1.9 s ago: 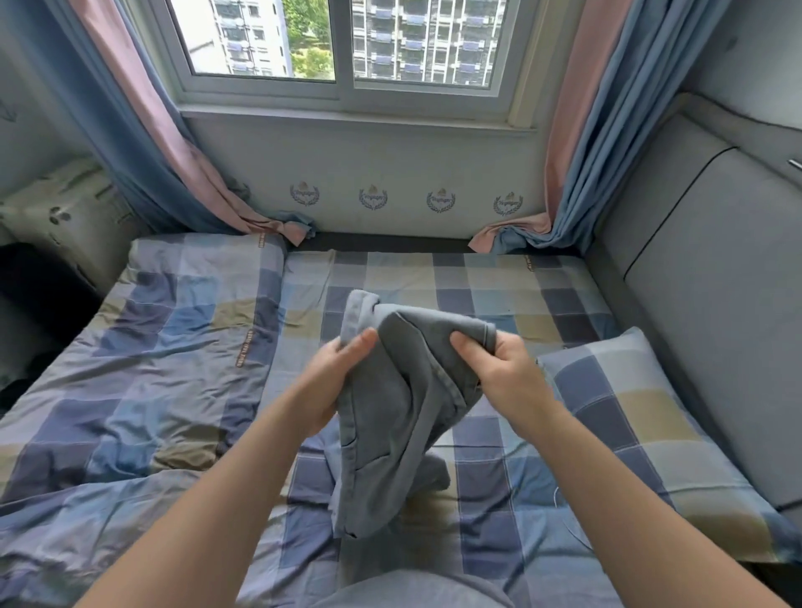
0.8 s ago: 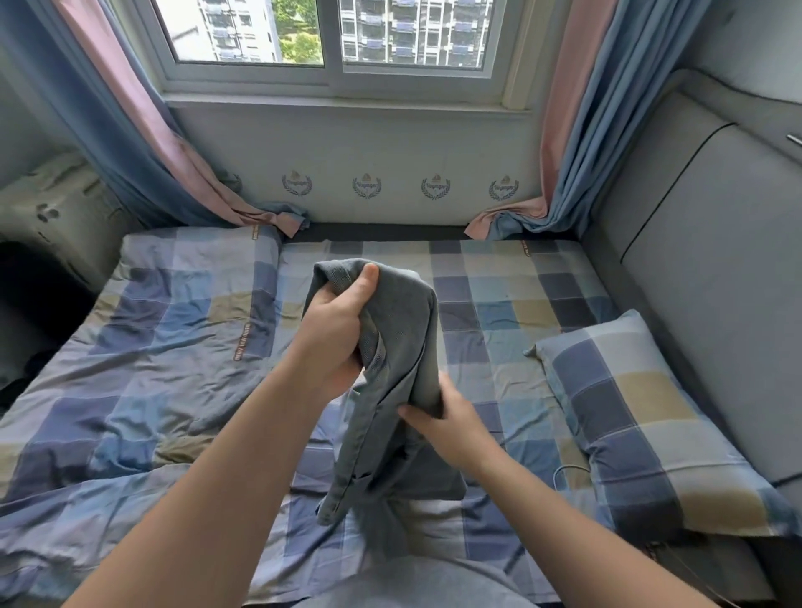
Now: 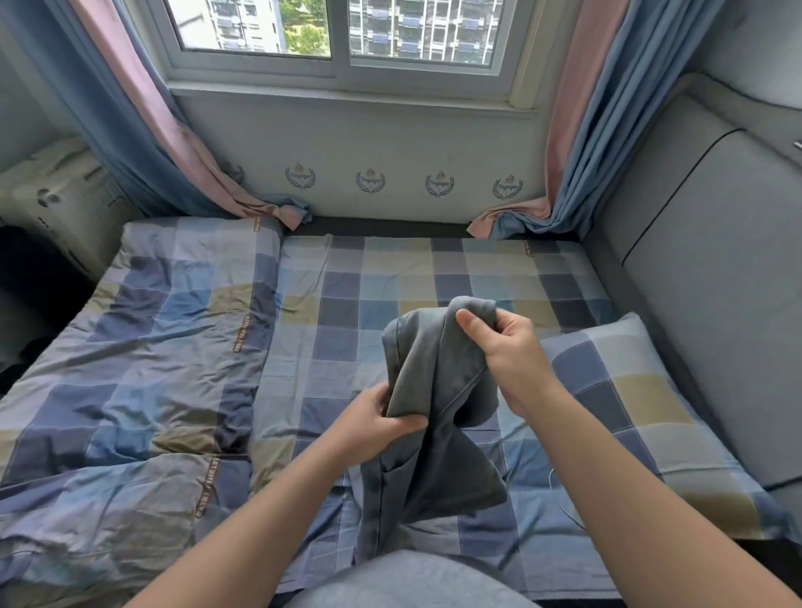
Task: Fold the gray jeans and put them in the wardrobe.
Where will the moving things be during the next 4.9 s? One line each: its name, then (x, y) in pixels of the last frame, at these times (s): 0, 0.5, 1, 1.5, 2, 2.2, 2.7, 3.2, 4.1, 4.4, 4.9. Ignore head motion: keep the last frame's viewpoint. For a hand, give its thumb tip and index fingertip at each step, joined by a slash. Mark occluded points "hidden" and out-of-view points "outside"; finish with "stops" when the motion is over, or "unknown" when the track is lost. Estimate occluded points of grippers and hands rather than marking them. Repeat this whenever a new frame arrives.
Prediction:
gray jeans: (432, 414) (412, 429) (390, 383) (421, 406) (455, 418) (432, 406) (391, 449) (376, 452) (393, 455) (389, 462) (385, 453)
left hand: (429, 415)/(420, 399) (387, 351)/(401, 354) (362, 301)/(377, 304) (367, 314)/(378, 315) (453, 436)/(449, 398) (405, 413)/(405, 413) (379, 353)/(384, 358) (393, 373)/(405, 362) (242, 441)/(250, 430) (232, 458)/(246, 452) (255, 428)/(274, 423)
right hand: (459, 312)/(451, 318) (456, 354)/(471, 326) (403, 420)/(410, 393) (471, 357)/(463, 352) (483, 328)/(473, 320) (485, 318)/(472, 311) (497, 349)/(518, 338) (424, 397)/(421, 401) (550, 395)/(537, 389) (551, 401)/(533, 390) (524, 389)/(515, 393)

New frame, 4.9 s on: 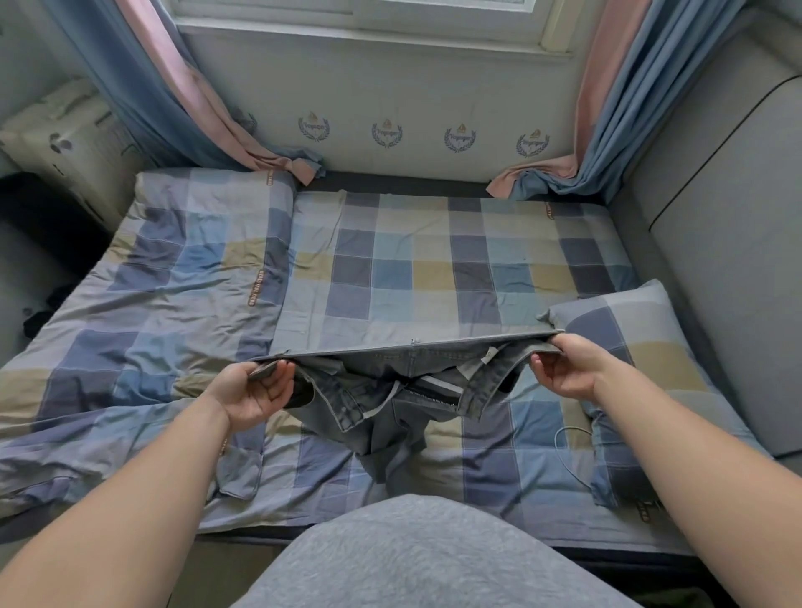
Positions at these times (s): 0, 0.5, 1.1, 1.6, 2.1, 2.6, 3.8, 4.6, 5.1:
gray jeans: (396, 401) (383, 385) (374, 262) (369, 6) outside outside outside outside hidden
left hand: (270, 372)/(288, 367) (286, 335)/(286, 329) (224, 106)/(219, 122) outside unknown
right hand: (539, 345)/(530, 349) (526, 328)/(525, 316) (562, 130)/(581, 134) outside unknown

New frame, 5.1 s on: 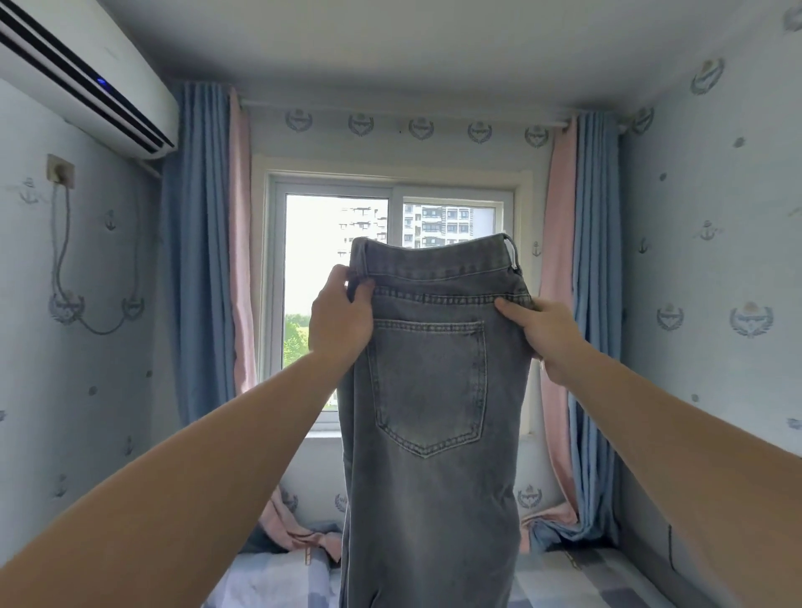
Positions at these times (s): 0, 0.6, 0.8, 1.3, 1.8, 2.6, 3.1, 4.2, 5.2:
gray jeans: (432, 439) (428, 558) (394, 582) outside outside outside outside outside outside
left hand: (363, 275)/(360, 271) (309, 306)/(306, 310) (278, 367)/(277, 371) (252, 551)/(249, 560) (261, 604)/outside outside outside outside outside
right hand: (493, 300)/(495, 305) (493, 330)/(496, 339) (444, 382)/(448, 390) (349, 545)/(353, 553) (328, 590)/(334, 603) outside outside outside outside

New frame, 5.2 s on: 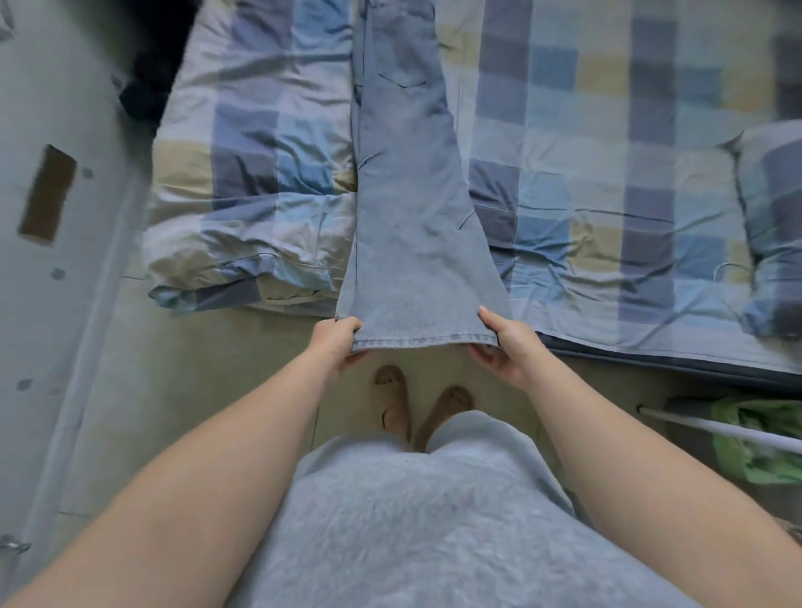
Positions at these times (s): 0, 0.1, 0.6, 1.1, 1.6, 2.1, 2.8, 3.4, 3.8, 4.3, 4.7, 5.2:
gray jeans: (414, 201) (409, 206) (384, 300) (377, 402) (370, 326) (378, 205) (394, 209) (392, 203) (392, 203) (391, 208) (392, 199) (401, 154)
left hand: (360, 329)/(361, 327) (348, 325)/(348, 323) (299, 434)/(301, 433) (271, 561)/(273, 563) (289, 408)/(293, 420) (329, 148)/(328, 153) (383, 98)/(392, 107) (374, 209)/(378, 214) (335, 289)/(327, 297) (347, 278)/(327, 284) (350, 252)/(326, 257) (360, 139)/(360, 134)
right hand: (474, 312)/(472, 315) (470, 314)/(468, 318) (439, 439)/(437, 443) (423, 583)/(427, 594) (442, 427)/(439, 433) (463, 179)/(459, 186) (448, 119)/(443, 122) (434, 214)/(428, 219) (416, 295)/(423, 307) (410, 292)/(413, 297) (429, 270)/(430, 276) (460, 160)/(458, 168)

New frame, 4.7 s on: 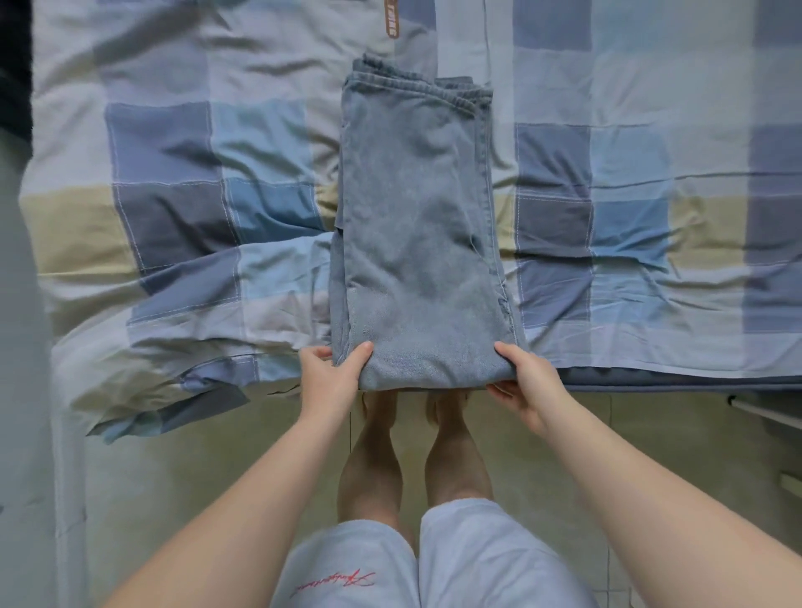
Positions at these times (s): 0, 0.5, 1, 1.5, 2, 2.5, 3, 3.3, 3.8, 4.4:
gray jeans: (420, 238) (426, 165) (425, 146) (421, 154) (421, 159) (440, 265) (493, 375) (777, 495) hidden hidden
left hand: (369, 342)/(333, 349) (358, 168)/(356, 156) (367, 18)/(369, 31) (401, 136)/(356, 72) (396, 133)/(348, 129) (406, 243)/(381, 243) (434, 314)/(402, 304) outside/(678, 350) unknown
right hand: (493, 346)/(494, 348) (543, 174)/(537, 186) (507, 50)/(494, 62) (450, 145)/(470, 110) (467, 138)/(469, 152) (485, 245)/(485, 270) (596, 363)/(593, 378) outside unknown

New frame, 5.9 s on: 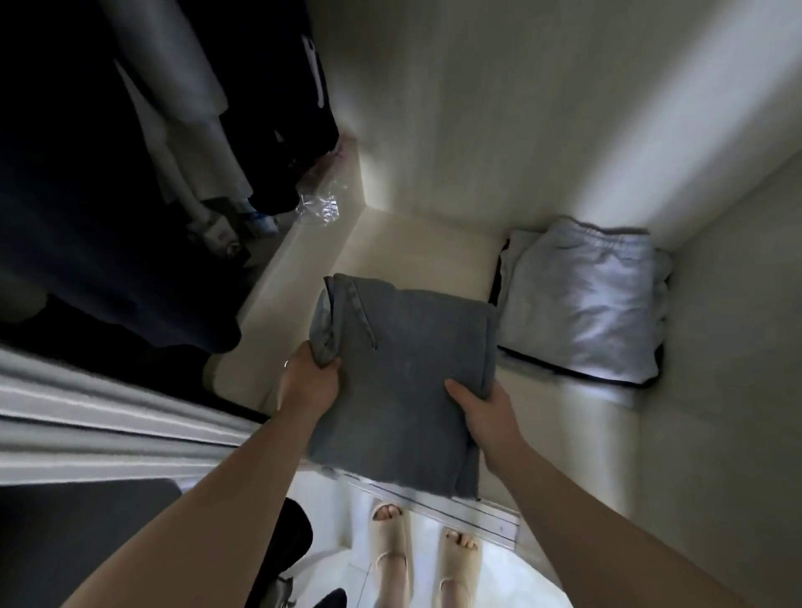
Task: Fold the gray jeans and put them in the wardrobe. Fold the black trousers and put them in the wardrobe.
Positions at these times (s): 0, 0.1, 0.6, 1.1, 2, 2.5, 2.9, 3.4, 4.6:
gray jeans: (403, 382) (400, 373) (391, 366) (404, 332) (418, 266) stops
black trousers: (283, 539) (283, 539) (283, 539) (283, 539) (283, 539) (283, 539) (283, 539) (283, 539) outside
left hand: (336, 360)/(323, 354) (335, 351)/(319, 344) (370, 450)/(361, 386) (365, 395)/(384, 348) (399, 350)/(394, 308) (405, 418)/(385, 369) (416, 529)/(378, 458) outside unknown
right hand: (445, 379)/(458, 365) (445, 371)/(459, 358) (393, 467)/(403, 392) (426, 410)/(416, 362) (438, 358)/(438, 311) (466, 441)/(476, 384) (466, 528)/(466, 447) outside outside

